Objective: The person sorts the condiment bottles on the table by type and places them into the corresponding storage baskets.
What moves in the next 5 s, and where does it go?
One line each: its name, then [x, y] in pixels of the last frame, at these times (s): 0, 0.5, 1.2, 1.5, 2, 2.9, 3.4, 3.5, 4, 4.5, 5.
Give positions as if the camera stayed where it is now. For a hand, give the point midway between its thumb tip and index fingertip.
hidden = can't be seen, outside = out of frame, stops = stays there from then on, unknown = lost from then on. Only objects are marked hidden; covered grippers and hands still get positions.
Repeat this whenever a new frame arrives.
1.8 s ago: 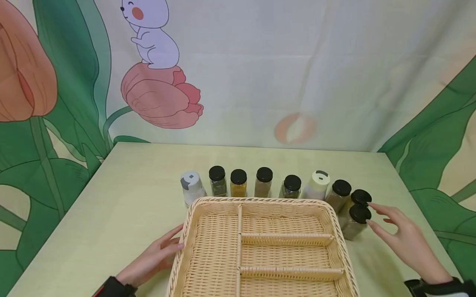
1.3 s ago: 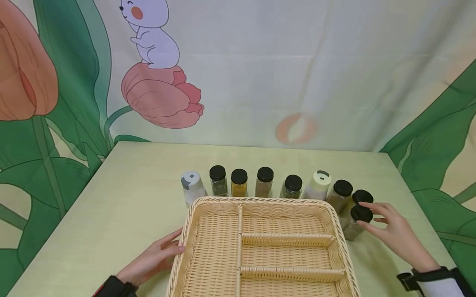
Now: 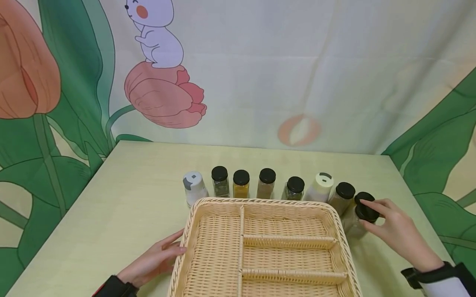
black-lidded jar of brown spice: [361, 221] [355, 206] [300, 198] [284, 202] [265, 212] [254, 221] stops
right hand: [342, 204] [339, 190] [288, 184] [272, 189] [254, 198] [245, 208] [243, 209] [243, 209] [243, 206] [265, 189] [295, 179]

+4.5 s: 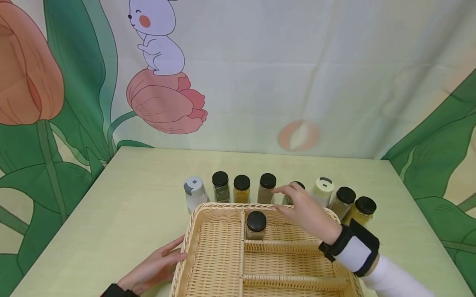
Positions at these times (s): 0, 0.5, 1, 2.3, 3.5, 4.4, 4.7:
right hand: [266, 194] [296, 183] [323, 185] [342, 198] [342, 199] [348, 196] [349, 193]

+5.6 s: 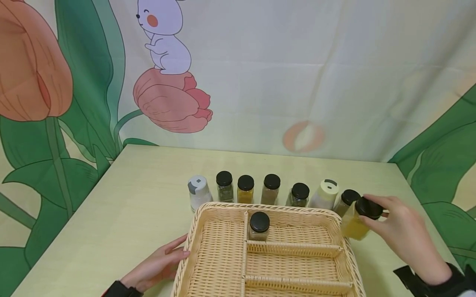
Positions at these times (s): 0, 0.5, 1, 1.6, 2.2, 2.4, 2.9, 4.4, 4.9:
black-lidded jar of yellow spice: [361, 219] [333, 226] [305, 232] [280, 244] [266, 251] [262, 252] [257, 254] [256, 259] [259, 259]
right hand: [343, 201] [319, 209] [292, 215] [268, 224] [255, 231] [252, 232] [246, 235] [244, 243] [246, 241]

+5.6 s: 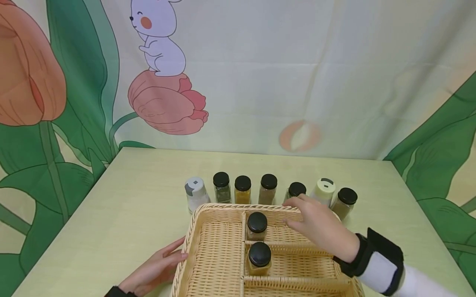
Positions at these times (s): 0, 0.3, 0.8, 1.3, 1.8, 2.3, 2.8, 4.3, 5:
black-lidded jar of brown spice: [344, 203] [344, 203] [344, 203] [344, 203] [342, 203] [342, 203] [342, 203] [343, 194] [312, 209]
right hand: [273, 206] [285, 195] [306, 182] [319, 182] [323, 187] [324, 190] [324, 190] [323, 181] [295, 195]

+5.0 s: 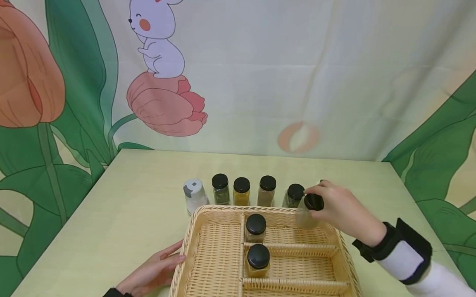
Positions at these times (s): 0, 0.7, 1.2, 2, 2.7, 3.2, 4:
black-lidded jar of brown spice: [309, 211] [288, 223] [281, 227] [278, 228] stops
right hand: [294, 197] [275, 207] [268, 212] [266, 216] [263, 218] [260, 214] [280, 185]

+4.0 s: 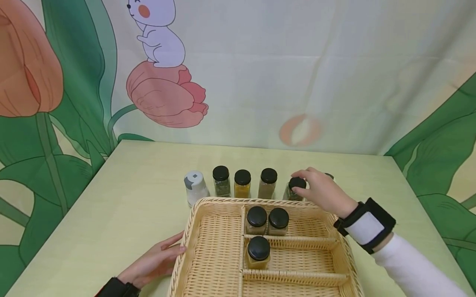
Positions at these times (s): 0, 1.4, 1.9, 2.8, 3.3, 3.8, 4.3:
black-lidded jar of green herbs: [295, 190] [294, 190] [295, 191] [301, 183] [306, 191] [308, 211] [301, 236]
right hand: [282, 179] [281, 181] [281, 181] [288, 171] [292, 177] [293, 197] [285, 222]

